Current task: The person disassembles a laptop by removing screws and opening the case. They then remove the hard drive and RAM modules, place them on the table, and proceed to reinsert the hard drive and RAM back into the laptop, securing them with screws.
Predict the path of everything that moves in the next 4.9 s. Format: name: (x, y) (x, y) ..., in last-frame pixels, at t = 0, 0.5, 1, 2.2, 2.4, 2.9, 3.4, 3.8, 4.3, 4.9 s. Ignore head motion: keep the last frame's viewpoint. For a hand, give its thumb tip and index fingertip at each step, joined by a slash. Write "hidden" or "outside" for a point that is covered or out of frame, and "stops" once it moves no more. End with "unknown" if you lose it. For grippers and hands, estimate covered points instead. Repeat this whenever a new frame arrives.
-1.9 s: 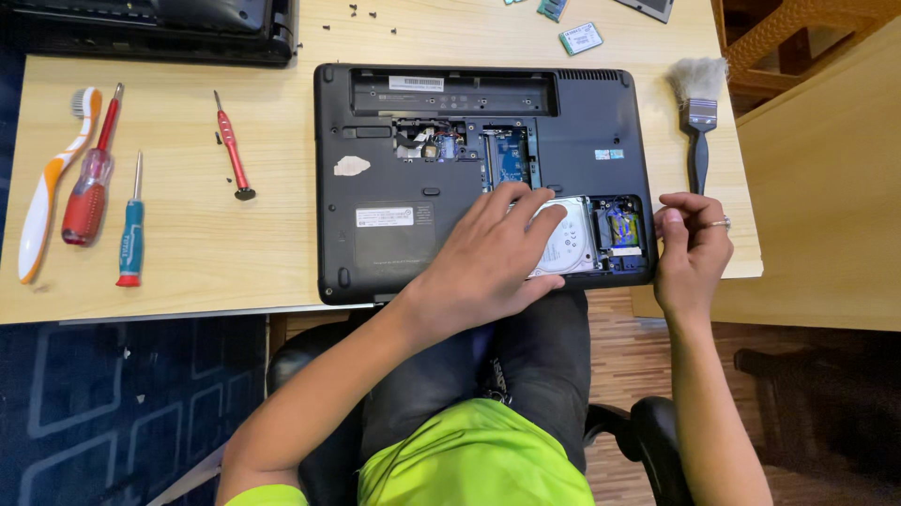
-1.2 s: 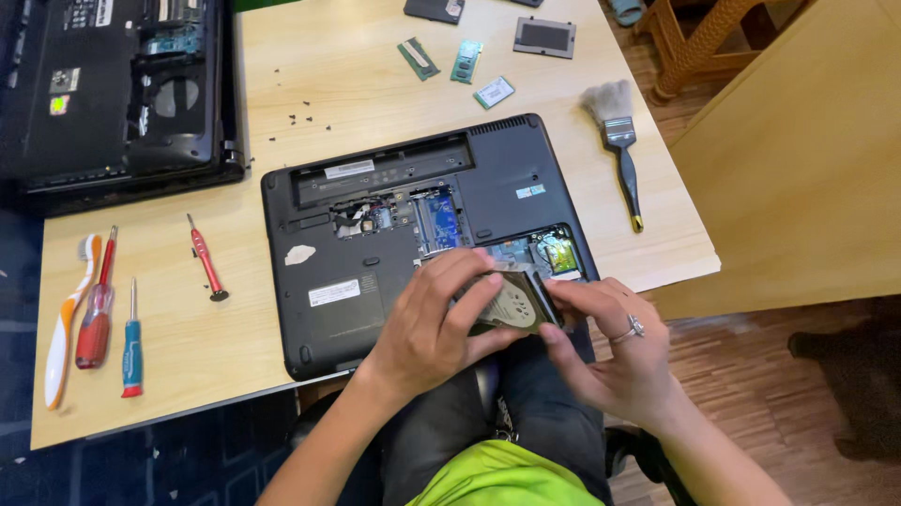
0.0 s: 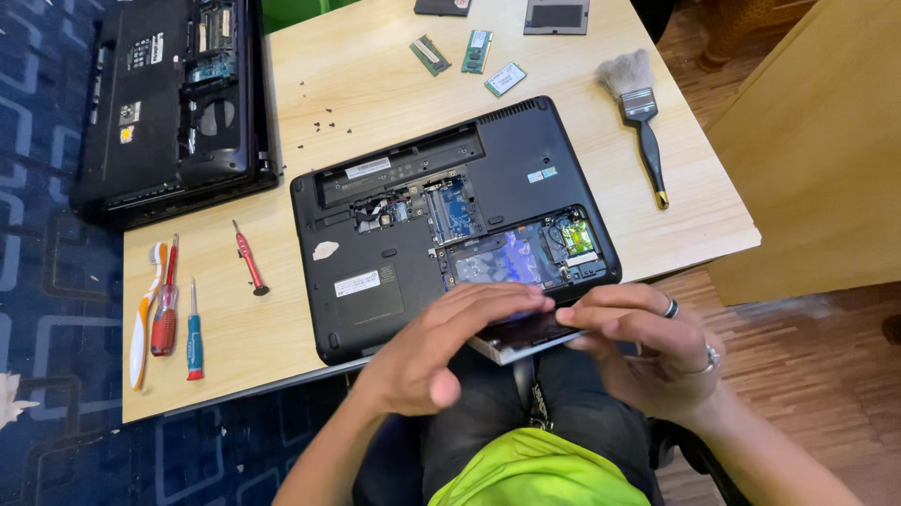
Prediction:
laptop hard drive with foil backing: (524, 332) (493, 270) (515, 262) (507, 260) stops
left hand: (465, 405)/(534, 310) (518, 326)/(479, 241) (543, 301)/(505, 234) (476, 289)/(480, 233) (480, 285)/(502, 241) (486, 264)/(510, 249) (471, 306)/(462, 245) (466, 339)/(432, 266) (458, 327)/(424, 258) (463, 327)/(429, 263)
right hand: (577, 347)/(614, 339) (650, 221)/(683, 190) (678, 177)/(693, 157) (585, 266)/(617, 203) (562, 293)/(616, 200) (563, 295)/(598, 208) (602, 252)/(615, 202) (600, 247)/(608, 212) stops

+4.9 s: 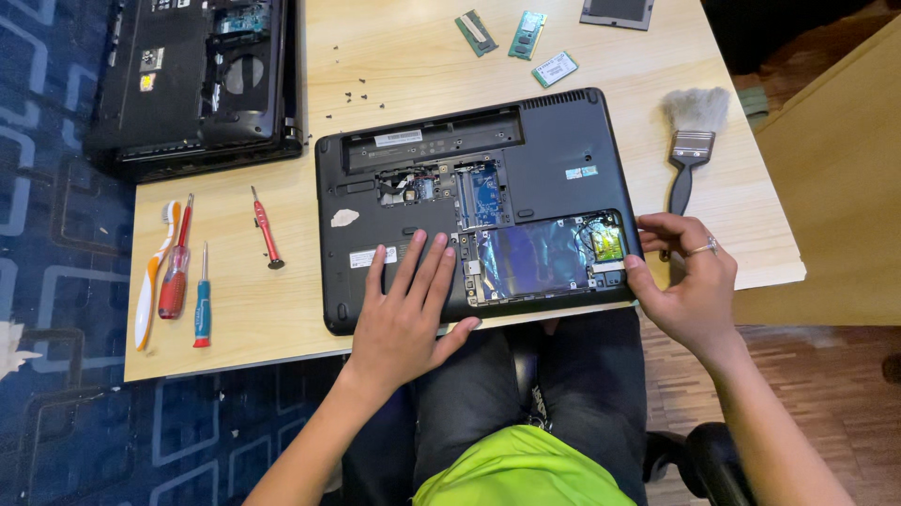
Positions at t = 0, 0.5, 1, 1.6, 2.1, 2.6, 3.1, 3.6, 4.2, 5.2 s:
large red-handled screwdriver: (177, 263) (177, 263) (177, 263) (177, 263) (177, 263) (175, 257) (185, 276) (571, 359) (633, 274) (627, 93)
green RAM module with narrow label: (476, 32) (476, 32) (465, 44) (454, 57) (445, 69) (436, 80) stops
left hand: (482, 327)/(456, 258) (418, 191)/(415, 170) (503, 44)/outside (470, 79)/(443, 45) (458, 89)/(440, 60) (176, 276)/(154, 282) (205, 322)/(185, 313) (558, 398)/(556, 370) (446, 364)/(453, 344) (272, 281)/(254, 278)
right hand: (634, 265)/(647, 230) (637, 264)/(648, 231) (634, 268)/(642, 235) (642, 263)/(649, 233) (651, 256)/(657, 224) (641, 263)/(647, 230) (637, 269)/(642, 239) (561, 392)/(551, 343) (610, 315)/(608, 274) (627, 107)/(654, 106)

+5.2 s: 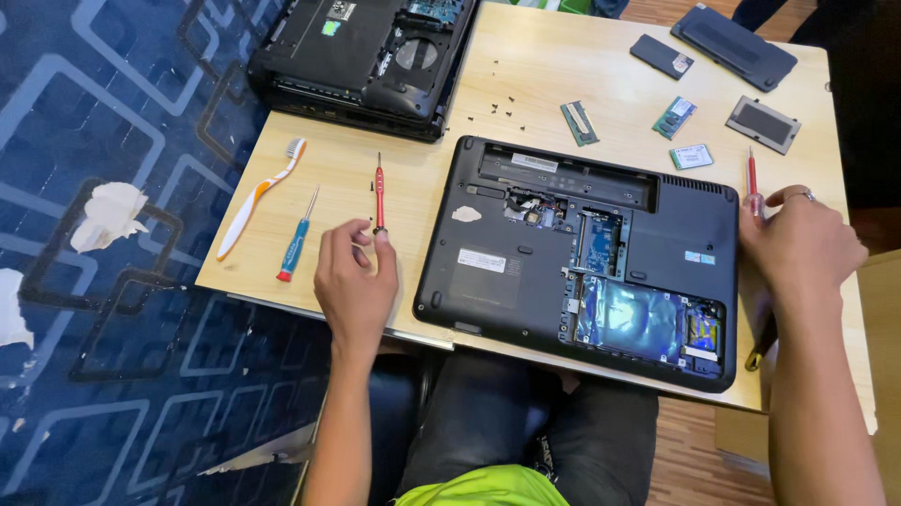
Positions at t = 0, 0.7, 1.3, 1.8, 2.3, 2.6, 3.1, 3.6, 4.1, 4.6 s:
slim red precision screwdriver: (380, 197) (311, 231) (328, 253) stops
left hand: (389, 246)/(373, 236) (309, 275)/(301, 285) (325, 288)/(322, 294) (491, 268)/(491, 269) (508, 279)/(504, 270) (508, 277)/(504, 270) (514, 275)/(506, 269) (515, 275)/(509, 267) (305, 268)/(285, 258) (284, 272)/(278, 264)
right hand: (753, 213)/(774, 221) (793, 279)/(815, 267) (825, 328)/(851, 318) (771, 327)/(797, 305) (679, 332)/(694, 307) (673, 330)/(689, 306) (681, 324)/(693, 297) (682, 321)/(690, 298) (682, 319)/(686, 306) (681, 322)/(684, 309)

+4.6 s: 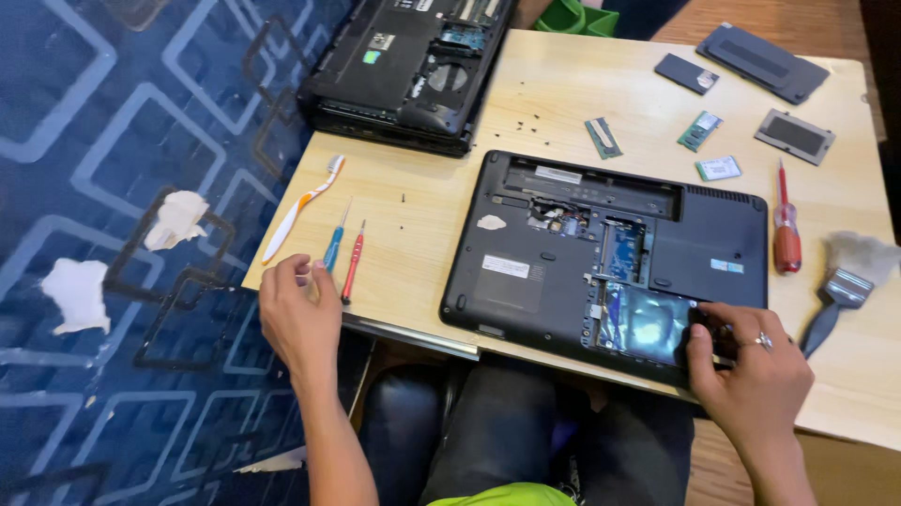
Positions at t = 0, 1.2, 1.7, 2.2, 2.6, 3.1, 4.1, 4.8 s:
teal screwdriver with red cap: (335, 242) (335, 242) (335, 242) (335, 242) (335, 242) (335, 242) (712, 177) (817, 185)
left hand: (320, 276)/(315, 269) (627, 330)/(613, 321) (629, 332)/(621, 327) (621, 324)/(616, 319) (620, 323)/(617, 322) (545, 314)/(554, 305) (687, 208)/(685, 197) (813, 240)/(799, 225)
right hand: (706, 333)/(709, 320) (768, 341)/(781, 324) (763, 343)/(774, 327) (766, 347)/(769, 326) (763, 344)/(766, 327) (760, 341)/(761, 330) (756, 339)/(753, 329) (755, 341)/(754, 333)

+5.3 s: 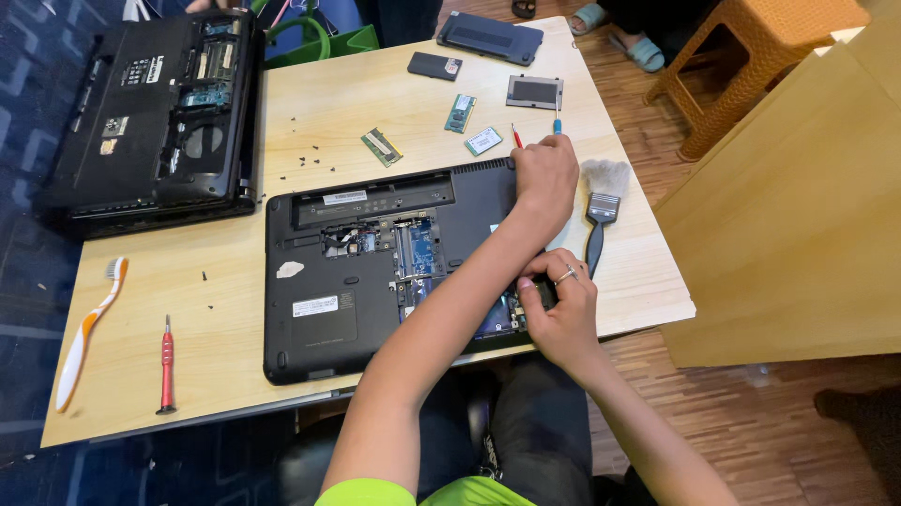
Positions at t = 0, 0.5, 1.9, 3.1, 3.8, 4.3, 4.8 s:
large red-handled screwdriver: (518, 141) (536, 137) (138, 360) stops
green RAM module with narrow label: (381, 146) (381, 146) (381, 146) (393, 156) (404, 248) (354, 226) (408, 192)
left hand: (552, 191)/(548, 159) (555, 189)/(544, 161) (356, 355)/(352, 339) (410, 168)/(376, 147) (415, 281)/(407, 228) (373, 261)/(352, 205) (389, 178)/(422, 175)
right hand: (526, 285)/(524, 287) (524, 288)/(526, 291) (539, 281)/(541, 264) (535, 280)/(531, 271) (536, 283)/(530, 276) (537, 283)/(530, 277) (414, 220)/(417, 191)

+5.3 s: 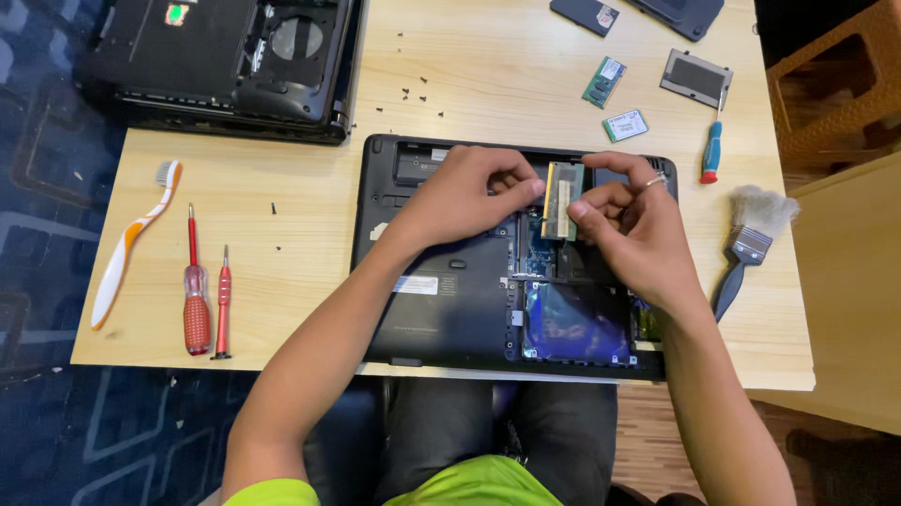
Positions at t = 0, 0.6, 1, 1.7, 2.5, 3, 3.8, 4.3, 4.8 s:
green RAM module with narrow label: (562, 201) (541, 223) (539, 237) (545, 224) (526, 183) (486, 151) (495, 176) (504, 183) (501, 183)
teal-green RAM module with white sticker: (604, 82) (604, 82) (604, 82) (604, 82) (604, 82) (609, 86) (572, 214) (549, 229) (541, 236)
left hand: (535, 191)/(539, 199) (529, 200)/(530, 210) (525, 199)/(526, 216) (538, 199)/(536, 210) (518, 172)/(521, 178) (478, 137)/(466, 156) (492, 165)/(488, 177) (490, 171)/(496, 183) (496, 166)/(489, 186)
right hand: (577, 216)/(587, 169) (546, 269)/(565, 179) (539, 274)/(548, 189) (543, 261)/(561, 189) (554, 208)/(575, 130) (588, 118)/(613, 60) (584, 240)/(573, 177) (565, 247)/(555, 202) (562, 240)/(555, 219)

